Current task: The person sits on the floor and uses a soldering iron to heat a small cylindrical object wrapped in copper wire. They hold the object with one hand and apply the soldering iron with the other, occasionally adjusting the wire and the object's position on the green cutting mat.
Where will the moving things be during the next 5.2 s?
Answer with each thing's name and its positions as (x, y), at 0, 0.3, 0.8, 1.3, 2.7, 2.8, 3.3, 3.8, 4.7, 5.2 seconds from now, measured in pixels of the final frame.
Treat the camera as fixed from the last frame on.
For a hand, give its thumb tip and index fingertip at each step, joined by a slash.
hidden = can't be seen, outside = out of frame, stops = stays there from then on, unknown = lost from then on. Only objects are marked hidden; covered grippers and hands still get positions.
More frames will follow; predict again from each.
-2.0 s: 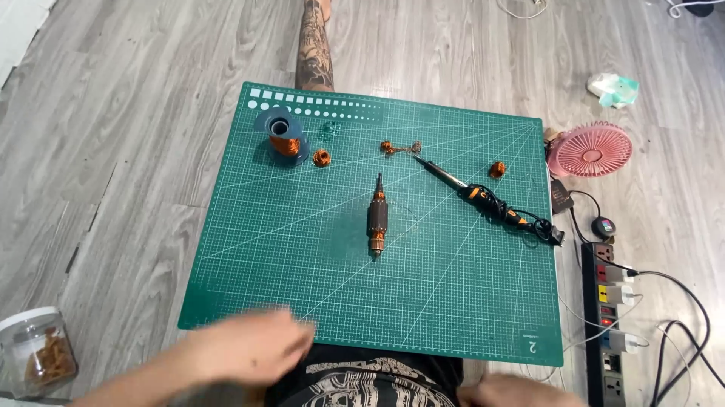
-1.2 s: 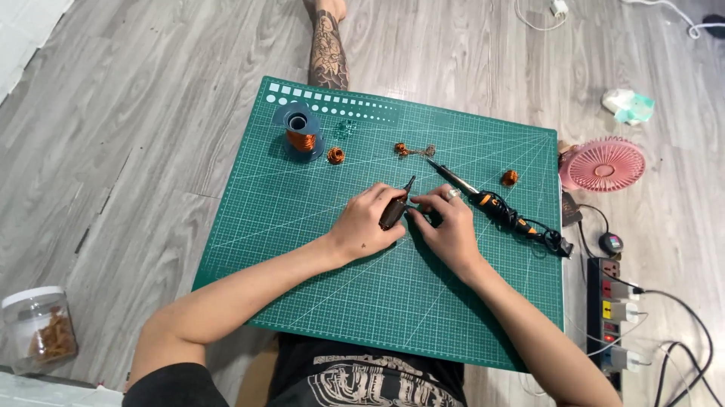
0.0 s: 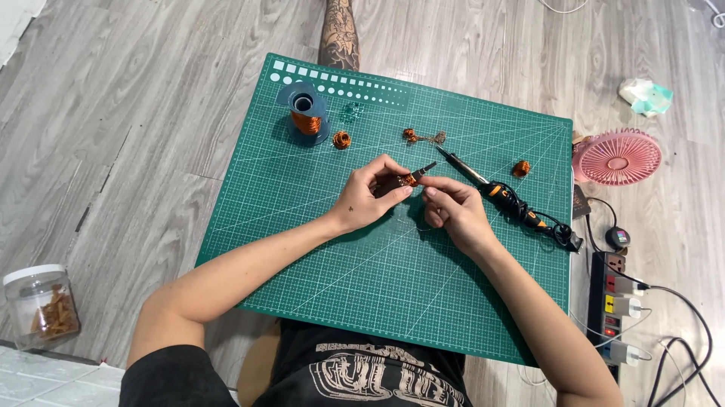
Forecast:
right hand: (430, 189)/(421, 178) (429, 190)/(424, 188) (419, 198)/(419, 190) (420, 196)/(421, 190) (419, 199)/(419, 189) (416, 198)/(419, 189) (417, 199)/(418, 195) (416, 200)/(418, 195) (416, 200)/(413, 197) (418, 200)/(413, 189)

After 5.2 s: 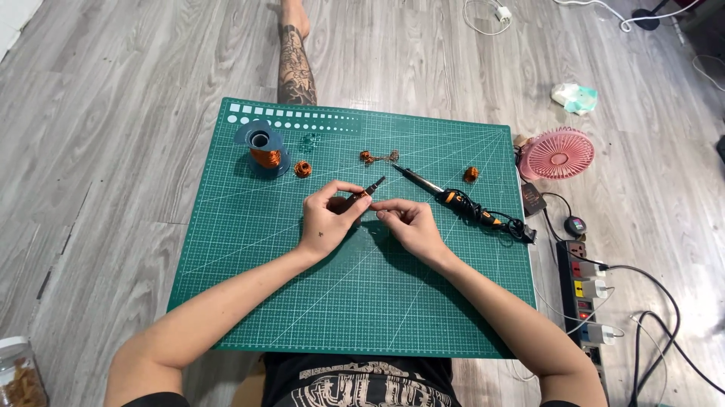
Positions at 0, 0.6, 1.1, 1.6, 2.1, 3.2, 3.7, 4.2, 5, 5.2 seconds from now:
small motor armature with copper windings: (350, 202) (356, 208) (356, 206) (352, 203) (340, 193) (335, 193) stops
left hand: (368, 197)/(361, 192) (371, 200)/(375, 192) (372, 204)/(374, 193) (373, 202)/(371, 186) (347, 182)/(350, 176) (332, 175)/(338, 173) (325, 173)/(330, 170) stops
right hand: (380, 215)/(373, 205) (382, 223)/(376, 218) (385, 218)/(371, 213) (387, 219)/(371, 215) (378, 228)/(364, 235) (406, 218)/(402, 223) (374, 242)/(366, 244) (383, 229)/(379, 222) (363, 231)/(353, 230) (355, 245)/(344, 251)

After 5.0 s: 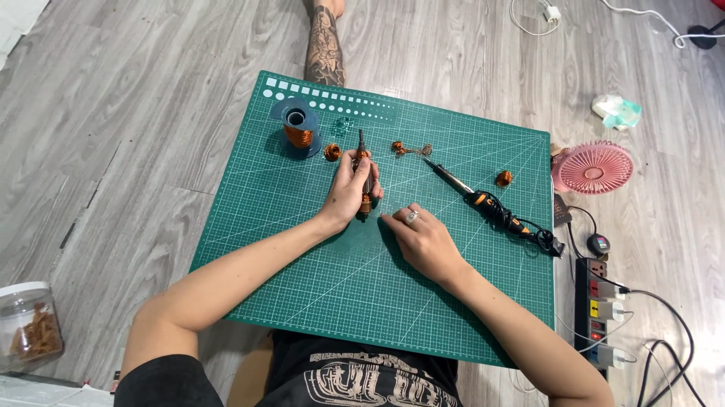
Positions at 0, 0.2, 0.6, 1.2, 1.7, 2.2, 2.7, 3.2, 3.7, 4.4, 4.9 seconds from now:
small motor armature with copper windings: (364, 176) (362, 175) (362, 175) (362, 174) (373, 176) (375, 176) (371, 173) (376, 176) (381, 180) (373, 176) (374, 175)
left hand: (362, 158)/(369, 156) (360, 156)/(366, 153) (359, 157)/(364, 153) (360, 158)/(364, 152) (375, 159)/(380, 155) (377, 157)/(383, 153) (372, 154)/(374, 150) (380, 159)/(384, 154) (386, 164)/(390, 159) (371, 157)/(374, 151) (386, 166)/(387, 153)
right hand: (391, 221)/(382, 219) (382, 234)/(371, 239) (383, 238)/(375, 230) (395, 234)/(378, 234) (441, 206)/(432, 204) (411, 206)/(397, 201) (390, 237)/(380, 246) (469, 182)/(470, 191) (411, 211)/(399, 207) (391, 247)/(379, 246) (498, 184)/(501, 191)

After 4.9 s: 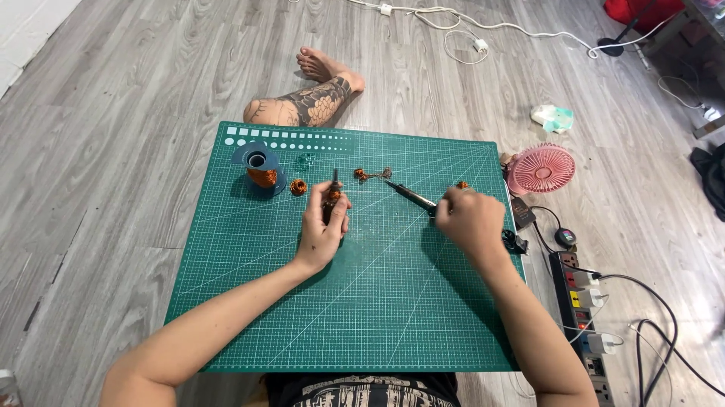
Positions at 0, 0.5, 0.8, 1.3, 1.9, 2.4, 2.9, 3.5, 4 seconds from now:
small motor armature with copper windings: (332, 208) (348, 214) (358, 230) (358, 229) (363, 244) (359, 243) (362, 241) (366, 252) (355, 227)
left hand: (341, 198)/(341, 186) (360, 210)/(362, 201) (378, 231)/(377, 215) (374, 225)/(379, 216) (376, 245)/(380, 230) (374, 247)/(379, 232) (373, 242)/(375, 226) (375, 251)/(386, 240) (369, 232)/(369, 213)
right hand: (447, 200)/(451, 206) (412, 219)/(399, 205) (389, 229)/(380, 219) (389, 234)/(374, 228) (410, 221)/(385, 210) (401, 219)/(390, 206) (397, 232)/(376, 228) (405, 232)/(390, 236) (387, 231)/(379, 226)

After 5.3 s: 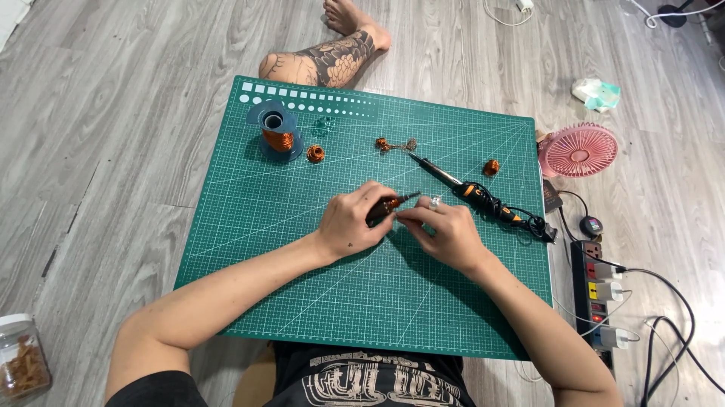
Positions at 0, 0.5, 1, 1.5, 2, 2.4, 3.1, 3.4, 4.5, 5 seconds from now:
small motor armature with copper windings: (378, 211) (384, 227) (382, 229) (367, 191) (379, 218) (378, 221) (380, 219) (379, 229) (396, 252) (398, 254)
left hand: (396, 210)/(396, 196) (396, 227)/(396, 217) (395, 229)/(403, 218) (386, 189)/(374, 177) (403, 214)/(395, 211) (399, 225)/(403, 210) (399, 220)/(395, 212) (401, 233)/(396, 224) (410, 271)/(419, 261) (415, 283)/(414, 271)
right hand: (406, 220)/(402, 218) (411, 214)/(412, 214) (419, 201)/(413, 202) (405, 218)/(399, 214) (420, 204)/(415, 200) (411, 207)/(409, 204) (407, 211)/(403, 217) (409, 218)/(410, 223) (393, 229)/(389, 225) (393, 229)/(377, 212)

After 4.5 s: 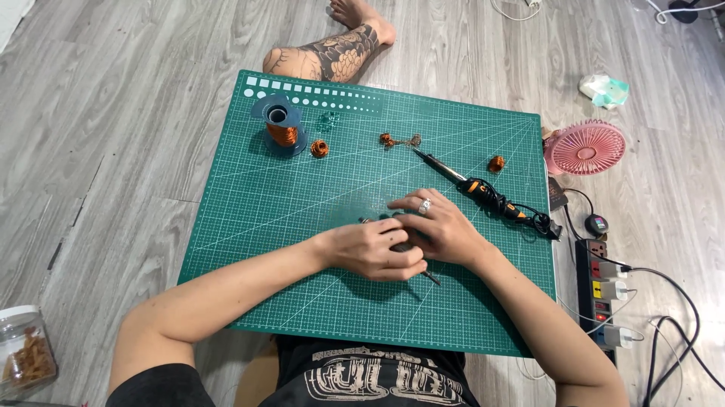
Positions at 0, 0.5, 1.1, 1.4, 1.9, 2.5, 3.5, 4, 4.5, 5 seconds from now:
small motor armature with copper windings: (400, 249) (402, 251) (407, 261) (406, 263) (403, 247) (405, 260) (405, 268) (400, 254) (374, 187) (375, 181)
left hand: (414, 268)/(422, 259) (418, 280)/(418, 269) (414, 288)/(414, 278) (415, 295)/(412, 287) (417, 276)/(415, 270) (411, 295)/(412, 282) (407, 304)/(412, 291) (414, 287)/(412, 277) (392, 185)/(391, 172) (379, 178)/(390, 167)
right hand: (397, 227)/(393, 222) (397, 226)/(381, 209) (389, 230)/(375, 218) (401, 234)/(392, 219) (413, 199)/(406, 175) (403, 219)/(384, 205) (397, 231)/(391, 228) (406, 211)/(409, 198) (445, 175)/(460, 202) (447, 172)/(463, 198)

